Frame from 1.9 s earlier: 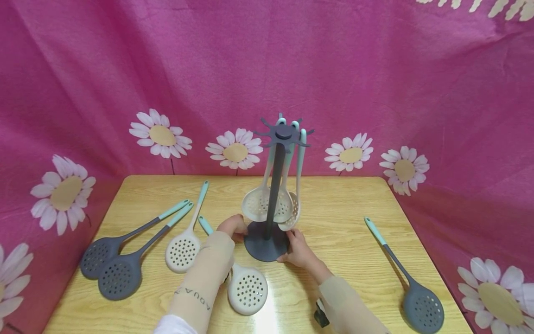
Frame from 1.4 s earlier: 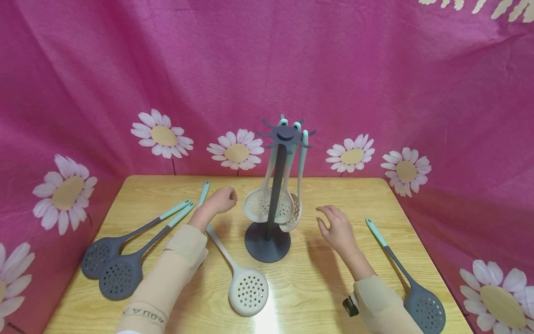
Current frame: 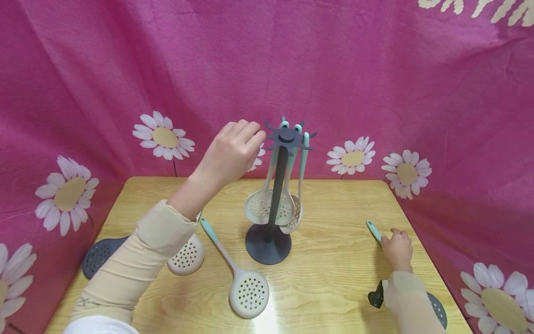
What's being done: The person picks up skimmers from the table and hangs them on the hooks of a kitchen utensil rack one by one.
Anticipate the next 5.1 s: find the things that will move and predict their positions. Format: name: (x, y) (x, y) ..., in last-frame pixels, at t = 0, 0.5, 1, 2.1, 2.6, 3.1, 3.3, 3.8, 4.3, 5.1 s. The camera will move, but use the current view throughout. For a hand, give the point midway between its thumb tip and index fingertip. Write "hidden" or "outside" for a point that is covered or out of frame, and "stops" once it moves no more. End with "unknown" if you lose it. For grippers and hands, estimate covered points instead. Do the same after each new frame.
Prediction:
dark gray skimmer with mint handle: (414, 286) (414, 285) (414, 284) (390, 211) (376, 202) (351, 202) (341, 204) (323, 207) (312, 206) (300, 205)
right hand: (386, 231) (382, 240) (383, 241) (383, 191) (372, 175) (350, 175) (339, 178) (321, 183) (312, 182) (301, 182)

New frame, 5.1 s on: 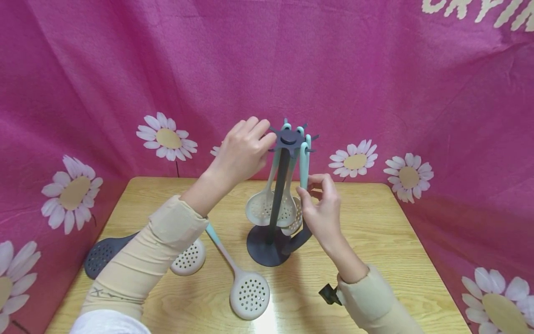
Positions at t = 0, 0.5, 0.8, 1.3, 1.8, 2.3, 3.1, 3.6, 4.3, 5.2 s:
left hand: (270, 143) (271, 143) (271, 143) (269, 143) (270, 143) (270, 143) (241, 143) (218, 194) (226, 233) (228, 241)
right hand: (305, 184) (301, 185) (301, 185) (325, 157) (322, 138) (321, 140) stops

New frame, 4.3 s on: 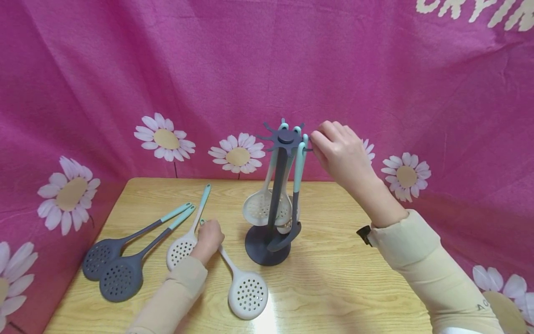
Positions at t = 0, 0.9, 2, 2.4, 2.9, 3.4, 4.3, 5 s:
white skimmer with mint handle: (235, 272) (235, 272) (226, 237) (219, 198) (230, 182) (238, 176) (249, 181) (251, 182)
left hand: (224, 233) (226, 241) (233, 198) (235, 170) (248, 157) (255, 155) (263, 163) (264, 166)

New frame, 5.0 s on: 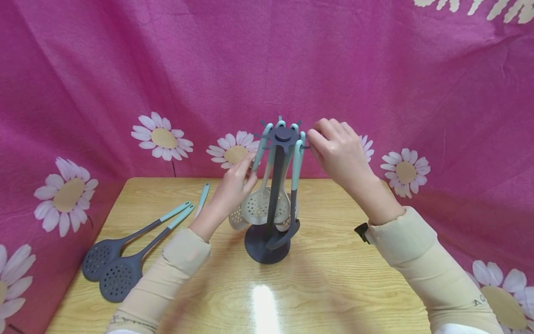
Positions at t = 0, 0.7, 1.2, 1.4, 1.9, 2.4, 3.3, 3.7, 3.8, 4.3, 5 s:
white skimmer with mint handle: (190, 234) (190, 234) (190, 234) (190, 234) (191, 233) (191, 233) (196, 228) (201, 214) (203, 210) (207, 194) (214, 182)
left hand: (262, 164) (237, 167) (221, 192) (218, 202) (207, 210) (206, 212) (209, 208) (212, 194) (213, 191) (218, 184) (223, 174)

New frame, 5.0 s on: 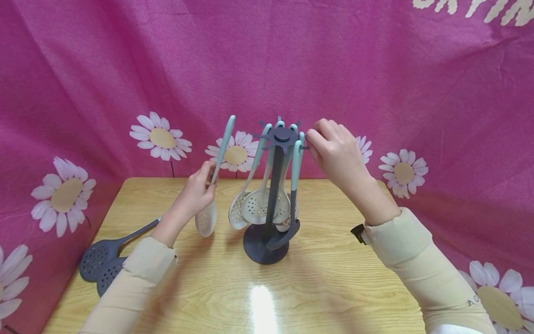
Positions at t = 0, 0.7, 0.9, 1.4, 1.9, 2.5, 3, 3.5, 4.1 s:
white skimmer with mint handle: (213, 182) (223, 186) (225, 187) (228, 188) (237, 189) (243, 191) stops
left hand: (222, 175) (232, 179) (234, 181) (237, 182) (243, 186) (249, 189) (250, 190) (230, 182) (198, 193)

